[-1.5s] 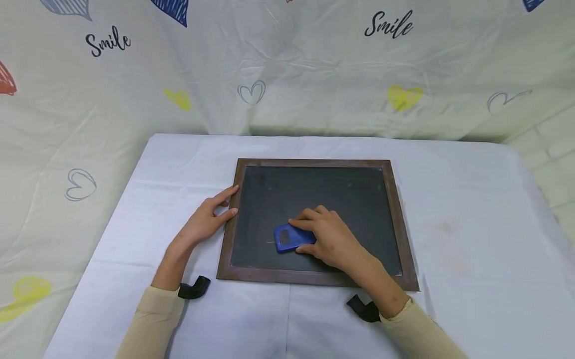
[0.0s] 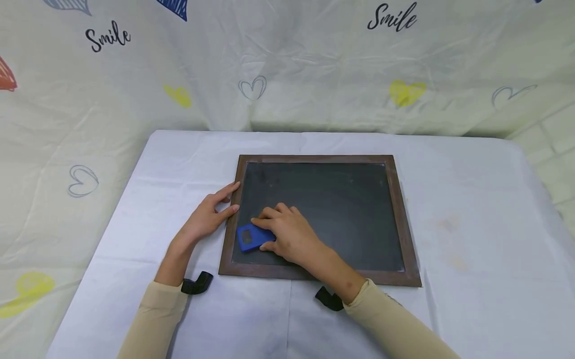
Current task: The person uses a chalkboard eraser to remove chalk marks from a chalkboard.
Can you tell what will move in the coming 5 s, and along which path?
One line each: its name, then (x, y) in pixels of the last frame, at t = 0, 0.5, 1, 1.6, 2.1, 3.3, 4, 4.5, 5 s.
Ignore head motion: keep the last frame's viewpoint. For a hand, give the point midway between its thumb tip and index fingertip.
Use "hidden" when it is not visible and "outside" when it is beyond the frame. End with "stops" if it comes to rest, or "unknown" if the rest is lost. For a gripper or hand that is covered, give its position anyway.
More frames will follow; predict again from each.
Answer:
blue chalkboard eraser: (257, 236) (259, 234) (290, 225) (318, 223) (338, 220) (365, 221) (375, 206) (400, 203) (426, 201)
right hand: (263, 237) (266, 233) (294, 227) (325, 223) (347, 221) (374, 221) (385, 206) (411, 193) (437, 192)

